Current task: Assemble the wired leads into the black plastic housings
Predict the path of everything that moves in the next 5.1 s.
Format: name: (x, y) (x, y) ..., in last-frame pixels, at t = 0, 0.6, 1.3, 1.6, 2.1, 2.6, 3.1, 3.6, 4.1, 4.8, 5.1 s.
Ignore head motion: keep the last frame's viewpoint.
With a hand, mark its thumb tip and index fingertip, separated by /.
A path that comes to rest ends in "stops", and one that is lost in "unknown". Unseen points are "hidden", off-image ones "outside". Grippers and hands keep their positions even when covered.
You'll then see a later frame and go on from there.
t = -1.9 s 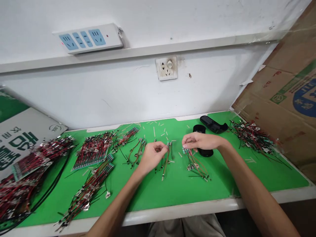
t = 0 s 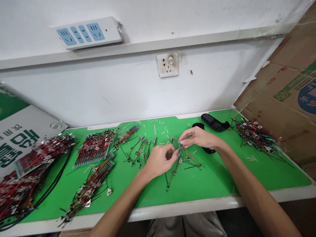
black plastic housing: (204, 140) (204, 140) (204, 140) (204, 140) (204, 140) (204, 140) (204, 140) (204, 142) (201, 140) (172, 134) (171, 135)
strip of wired leads: (182, 157) (177, 158) (173, 158) (173, 160) (180, 163) (175, 160) (173, 158) hidden hidden hidden hidden
red and black wired lead: hidden hidden hidden hidden hidden hidden hidden (163, 150) (167, 150) (174, 141) (174, 140)
left hand: (178, 153)/(175, 158) (173, 148)/(170, 158) (170, 146)/(169, 151) (170, 148)/(169, 155) (174, 158)/(175, 164) (173, 148)/(172, 155) (170, 147)/(168, 154) (166, 144)/(165, 139) (173, 144)/(178, 138) (175, 139)/(178, 138) (174, 139)/(177, 138)
right hand: (179, 145)/(179, 143) (174, 143)/(173, 143) (172, 143)/(172, 142) (171, 144)/(172, 143) (184, 151)/(182, 151) (176, 146)/(173, 144) (175, 142)/(172, 140) (192, 123)/(188, 121) (199, 127)/(203, 123) (180, 128)/(179, 125) (179, 131)/(175, 128)

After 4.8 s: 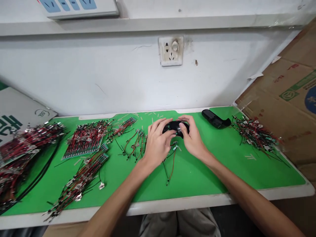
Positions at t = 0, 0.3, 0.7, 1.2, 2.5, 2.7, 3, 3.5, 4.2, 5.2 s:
black plastic housing: (175, 128) (174, 129) (174, 129) (170, 136) hidden hidden hidden hidden hidden hidden
black plastic housing: (216, 119) (216, 119) (216, 119) (216, 119) (216, 119) (216, 119) (216, 119) (216, 119) (178, 127) (185, 130)
red and black wired lead: hidden hidden hidden hidden (162, 146) (162, 146) (163, 144) (163, 140) (155, 150) (161, 151)
left hand: (174, 134)/(178, 133) (173, 134)/(176, 133) (173, 134)/(177, 133) (169, 141)/(170, 129) (159, 122)/(159, 119) (164, 130)/(166, 129) (169, 135)/(170, 130) (169, 133)/(171, 132) (164, 143)/(163, 142) (181, 133)/(179, 132)
right hand: (181, 123)/(180, 120) (180, 126)/(176, 122) (180, 126)/(176, 122) (176, 132)/(168, 130) unknown

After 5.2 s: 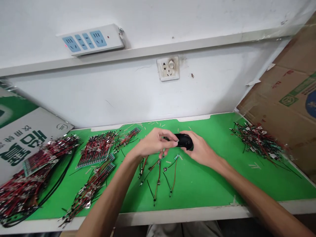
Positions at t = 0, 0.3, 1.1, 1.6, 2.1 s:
red and black wired lead: (161, 161) (161, 167) (160, 173) hidden hidden
left hand: (180, 143)/(178, 142) (180, 141)/(184, 141) (181, 142)/(183, 142) (179, 146)/(179, 136) (178, 147)/(178, 134)

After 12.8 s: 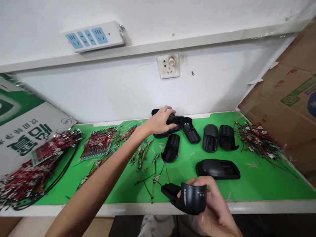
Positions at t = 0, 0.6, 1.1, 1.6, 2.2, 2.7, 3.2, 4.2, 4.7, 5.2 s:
black plastic housing: (187, 197) (196, 181) (182, 179) (184, 172) (185, 172) (186, 173) (186, 175) (192, 179) hidden hidden
red and black wired lead: (167, 173) (167, 180) (144, 162) hidden hidden hidden hidden hidden hidden hidden
red and black wired lead: hidden hidden hidden (153, 164) (153, 164) (153, 164) (153, 164) (153, 164) (153, 164) (156, 155)
left hand: (174, 127)/(176, 115) (166, 163)/(164, 162) (146, 160)/(150, 154) (175, 183)/(182, 180) (178, 178)/(184, 177) (180, 176)/(181, 161) (180, 178)/(183, 166) (186, 183)/(190, 175) (193, 197)/(193, 181) (158, 156)/(158, 156)
right hand: (207, 215)/(197, 189) (201, 192)/(203, 176) (192, 174)/(194, 162) (189, 178)/(191, 163) (190, 181)/(190, 163) (191, 181)/(189, 164) (192, 181)/(189, 165) (197, 189)/(196, 171) unknown

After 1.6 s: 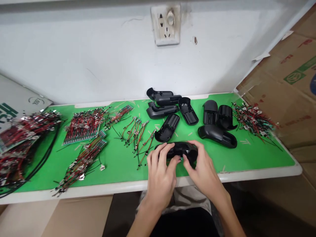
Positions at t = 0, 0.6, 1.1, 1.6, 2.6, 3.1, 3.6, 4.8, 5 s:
black plastic housing: (181, 151) (183, 152) (184, 152) (184, 154) (190, 158) hidden hidden hidden hidden
black plastic housing: (162, 112) (162, 112) (162, 112) (162, 112) (162, 112) (162, 112) (162, 112) (172, 143) (174, 142)
red and black wired lead: (149, 146) (149, 146) (149, 146) (149, 146) (149, 146) (149, 146) (151, 137) (172, 144) hidden
left hand: (173, 162)/(180, 158) (176, 157)/(182, 156) (178, 156)/(179, 141) (178, 157)/(180, 146) (184, 161)/(187, 153) (193, 173)/(193, 158) (153, 138)/(154, 138) (165, 151)/(174, 148) (168, 154)/(178, 151)
right hand: (186, 157)/(189, 143) (188, 159)/(188, 142) (189, 159)/(187, 144) (189, 159)/(186, 145) (194, 166)/(194, 149) unknown

